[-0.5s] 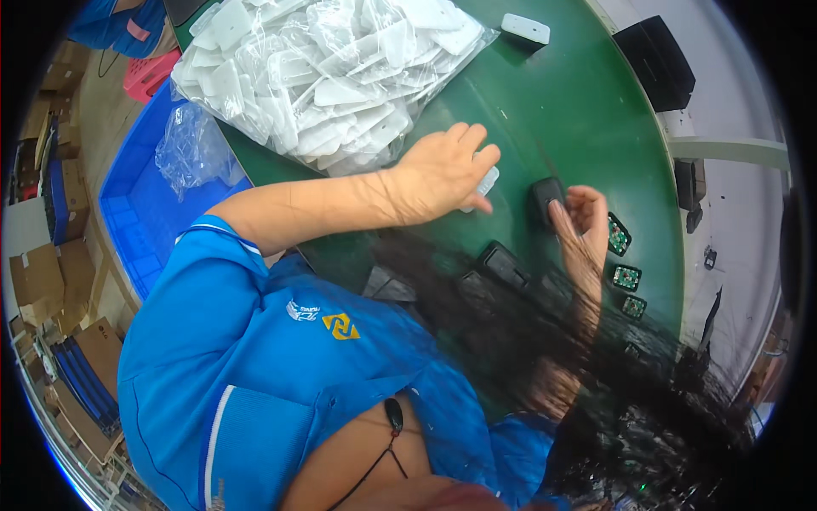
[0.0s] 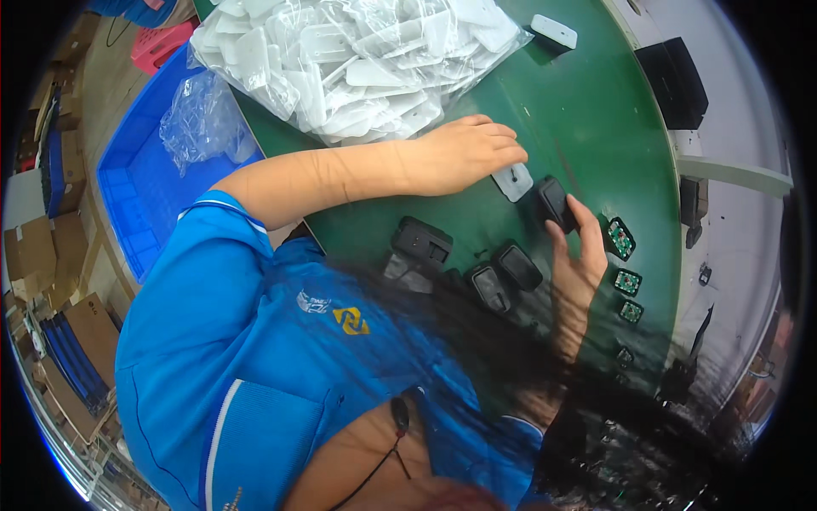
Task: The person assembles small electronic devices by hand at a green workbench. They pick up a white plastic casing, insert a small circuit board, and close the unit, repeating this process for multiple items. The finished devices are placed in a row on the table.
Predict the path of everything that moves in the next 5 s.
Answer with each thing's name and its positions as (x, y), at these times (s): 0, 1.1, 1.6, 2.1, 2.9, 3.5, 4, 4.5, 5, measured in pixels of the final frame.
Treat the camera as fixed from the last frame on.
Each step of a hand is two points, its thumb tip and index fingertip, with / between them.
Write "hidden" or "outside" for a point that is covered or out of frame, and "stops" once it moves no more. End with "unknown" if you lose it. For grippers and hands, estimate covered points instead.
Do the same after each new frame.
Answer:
white plastic cover: (512, 180) (536, 165) (572, 102) stops
black device housing: (554, 204) (526, 176) (564, 113) stops
white plastic cover: hidden hidden hidden hidden hidden hidden (484, 302) (491, 278) (507, 248)
left hand: (492, 164)/(518, 157) (517, 162)/(533, 142) (555, 90)/(538, 100) (542, 46)/(513, 29) (386, 86)/(387, 64) (388, 87)/(423, 69) (505, 292)/(512, 283) (501, 278)/(513, 269) (500, 249)/(518, 216)
right hand: (553, 224)/(571, 197) (553, 162)/(552, 147) (585, 326)/(593, 321) (532, 355)/(539, 353) (559, 350)/(559, 351) (552, 313)/(554, 312) (517, 290)/(521, 292) (511, 282)/(517, 277) (507, 274)/(515, 275)

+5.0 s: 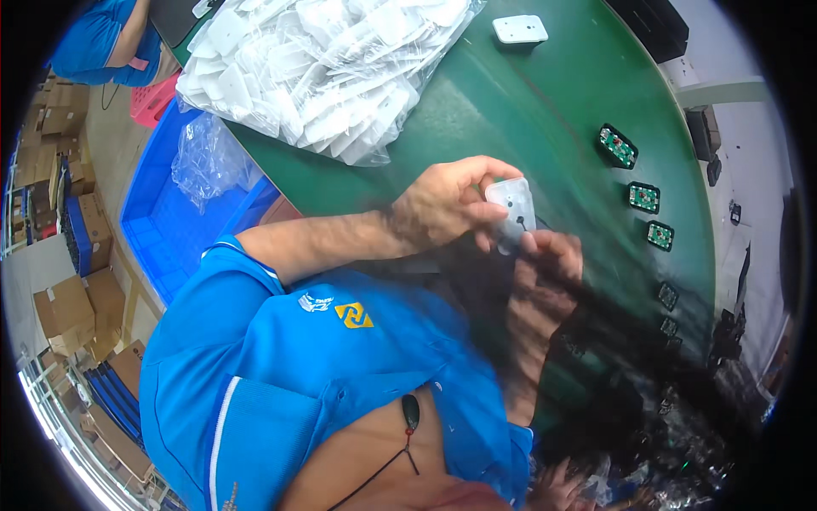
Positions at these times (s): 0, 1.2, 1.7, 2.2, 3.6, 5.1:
white plastic cover: (512, 211) (523, 224) (516, 226) (517, 154) (514, 141) (574, 69)
black housing with green circuit board: (617, 146) (617, 146) (617, 146) (617, 146) (494, 133) (568, 78)
small black plastic button: (520, 221) hidden hidden (515, 146) hidden hidden
left hand: (502, 212)/(515, 175) (499, 234)/(502, 227) (501, 230)/(498, 225) (506, 130)/(514, 127) (463, 140)/(515, 128) (562, 60)/(542, 62)
right hand: (519, 239)/(527, 238) (506, 232)/(514, 239) (511, 236)/(529, 230) (568, 166)/(591, 154) (528, 165)/(532, 139) (575, 335)/(589, 331)

